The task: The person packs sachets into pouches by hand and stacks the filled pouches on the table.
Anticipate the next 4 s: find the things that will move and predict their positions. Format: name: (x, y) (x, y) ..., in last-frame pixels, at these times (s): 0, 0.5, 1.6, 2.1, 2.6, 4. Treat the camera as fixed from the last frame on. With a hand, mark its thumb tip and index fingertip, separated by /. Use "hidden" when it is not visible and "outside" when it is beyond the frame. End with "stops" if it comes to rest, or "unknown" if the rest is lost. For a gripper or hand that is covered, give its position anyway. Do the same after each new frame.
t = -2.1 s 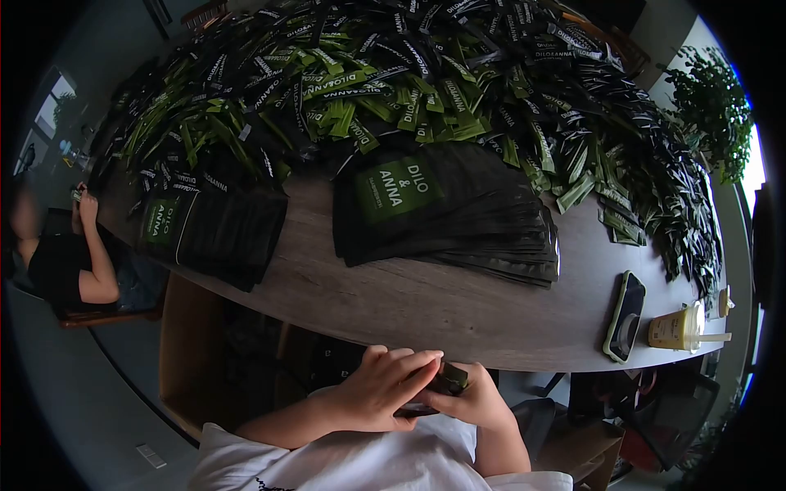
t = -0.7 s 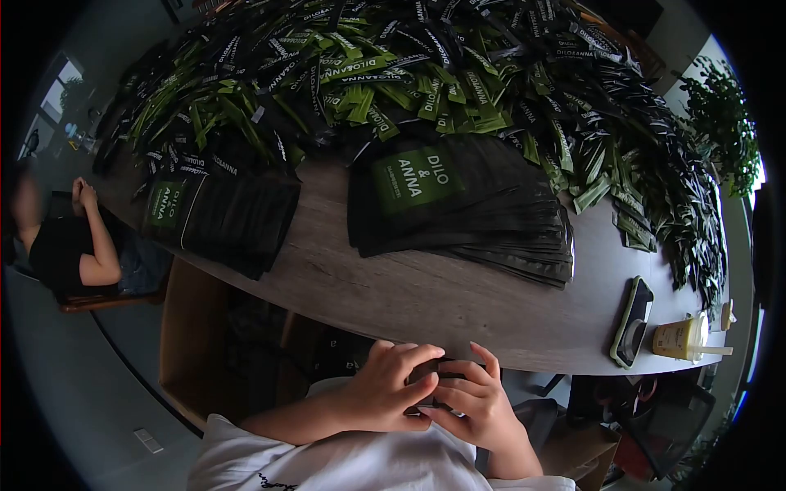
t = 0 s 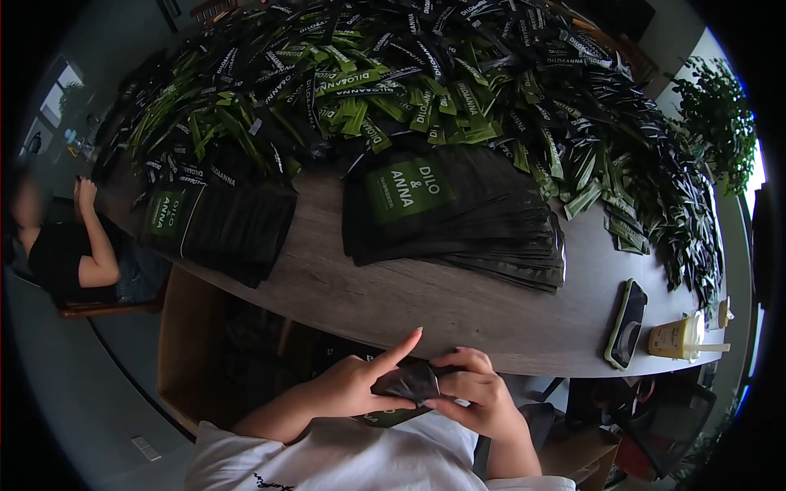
black pouch with green label: (429, 189) (429, 189) (429, 189) (429, 189) (439, 196) (427, 338)
bunch of green and black sachets: hidden hidden hidden hidden (540, 135) (519, 369)
left hand: (410, 408)/(414, 326) (413, 397)/(415, 318) (369, 390)/(375, 381) (281, 362)/(282, 342) (443, 226)/(431, 188) (430, 390)/(460, 374)
right hand: (430, 405)/(434, 392) (433, 401)/(443, 386) (416, 396)/(414, 376) (578, 208)/(572, 194) (526, 140)/(546, 145) (482, 366)/(496, 342)

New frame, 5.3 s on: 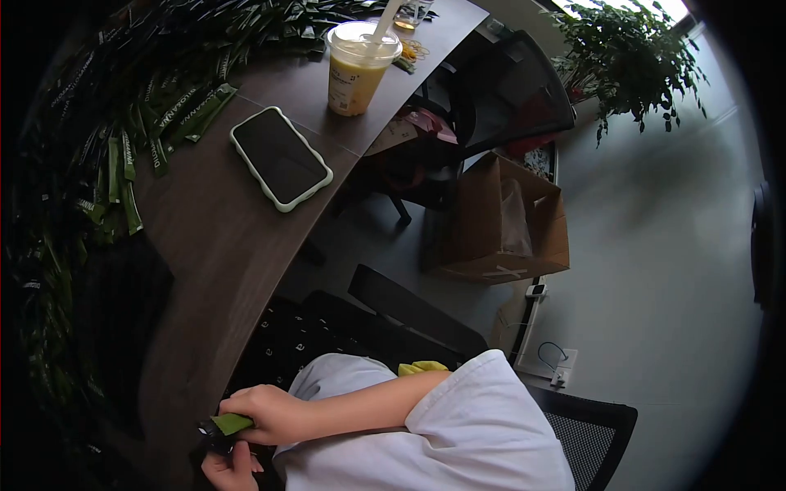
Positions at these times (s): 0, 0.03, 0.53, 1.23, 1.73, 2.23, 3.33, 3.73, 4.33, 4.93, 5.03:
black pouch with green label: (221, 452) (219, 446) (244, 457) (237, 451) (229, 436) (218, 477) (201, 469) (193, 482) hidden hidden hidden
bunch of green and black sachets: hidden hidden hidden hidden hidden hidden hidden hidden hidden (82, 240) (101, 328)
left hand: (244, 417)/(190, 404) (245, 416)/(189, 403) (273, 446)/(194, 439) (240, 429)/(180, 436) (254, 441)/(187, 428) (233, 474)/(159, 449) (188, 467)/(156, 446) outside/(176, 484) (134, 453)/(107, 437) (117, 394)/(67, 380) (121, 407)/(81, 378)
right hand: (243, 436)/(229, 421) (243, 429)/(231, 415) (241, 445)/(237, 434) (235, 449)/(200, 431) (258, 450)/(247, 436) (220, 459)/(185, 450) (194, 450)/(172, 427) (192, 480)/(182, 467) (86, 236)/(77, 245) (74, 228)/(76, 229) (95, 318)/(95, 324)

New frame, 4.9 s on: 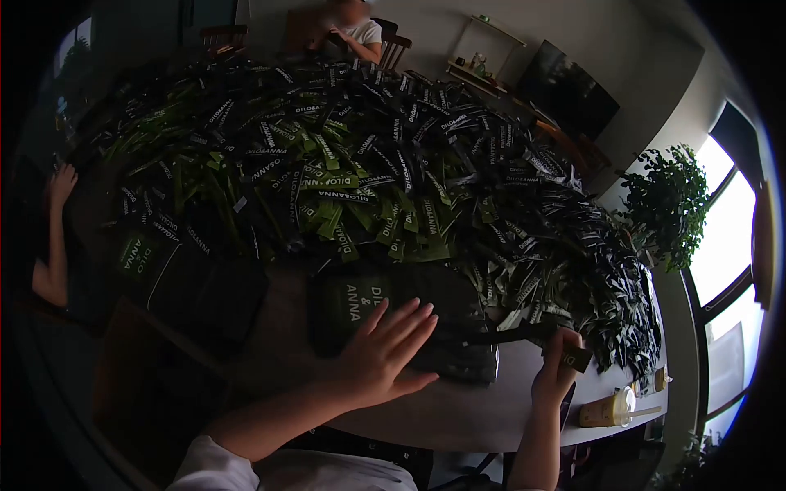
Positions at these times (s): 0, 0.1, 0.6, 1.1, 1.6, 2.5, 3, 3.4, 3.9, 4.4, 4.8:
black pouch with green label: (388, 303) (388, 303) (388, 303) (366, 339) (330, 432) (360, 460) (309, 423) (371, 459) (369, 463) (376, 451) (364, 449)
bunch of green and black sachets: (547, 344) (516, 386) (511, 457) (510, 444) (377, 474) (410, 454) (410, 447) (447, 468) (416, 456) hidden hidden
left hand: (431, 377)/(437, 317) (460, 407)/(464, 355) (419, 409)/(424, 397) (363, 376)/(364, 358) (359, 454)/(362, 447) (384, 477)/(358, 475) (365, 470)/(404, 431) (378, 473)/(392, 411) (379, 481)/(386, 420) (372, 468)/(389, 410) (366, 459)/(381, 416)
right hand: (555, 338)/(551, 335) (523, 381)/(515, 377) (534, 464)/(532, 449) (497, 430)/(486, 433) (381, 457)/(377, 439) (391, 454)/(396, 447) (390, 450)/(397, 440) (445, 463)/(436, 454) (396, 454)/(430, 410) (384, 468)/(392, 458) (388, 453)/(404, 437)

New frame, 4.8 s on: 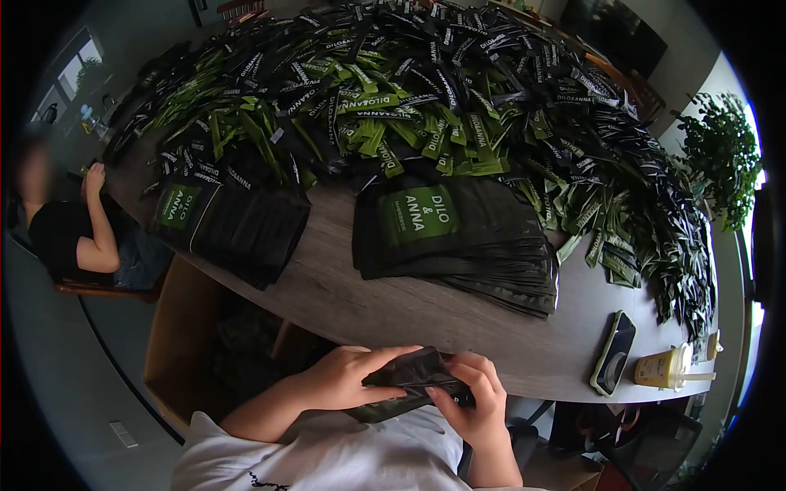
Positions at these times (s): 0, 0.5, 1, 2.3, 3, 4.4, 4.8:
black pouch with green label: (446, 211) (446, 211) (446, 211) (446, 211) (442, 223) (376, 367) (386, 417)
bunch of green and black sachets: hidden hidden hidden hidden (551, 173) (452, 403) (449, 409)
left hand: (404, 395)/(422, 343) (404, 394)/(423, 345) (402, 390)/(424, 351) (316, 337)/(320, 321) (418, 264)/(420, 232) (443, 414)/(463, 353) (416, 426)/(452, 365)
right hand: (429, 389)/(447, 370) (423, 388)/(445, 367) (419, 399)/(417, 387) (456, 155)/(468, 150) (589, 174)/(580, 173) (423, 401)/(436, 391) (412, 409)/(429, 396)

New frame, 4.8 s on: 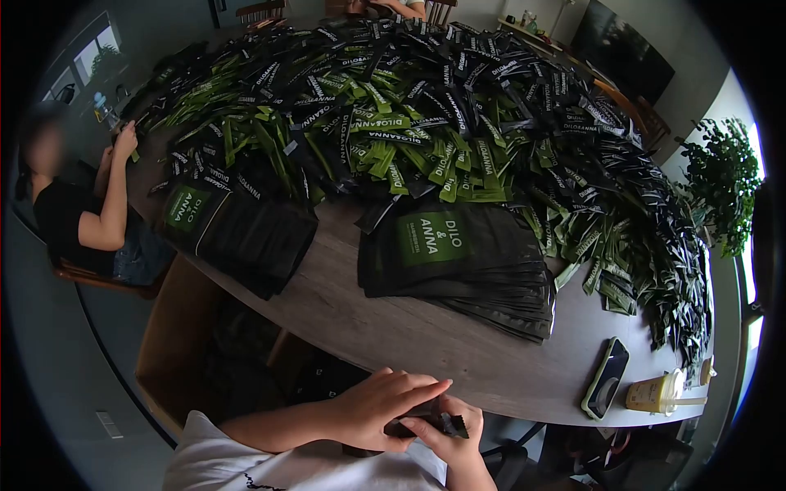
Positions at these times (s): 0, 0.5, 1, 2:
black pouch with green label: (381, 430) (404, 415) (409, 430) (413, 421)
bunch of green and black sachets: (442, 426) (492, 412) (483, 403) (466, 413)
left hand: (409, 440)/(448, 384) (405, 429)/(427, 363) (408, 446)/(423, 375) (424, 442)/(431, 373)
right hand: (406, 424)/(423, 412) (488, 405)/(491, 411) (492, 396)/(473, 387) (457, 407)/(438, 388)

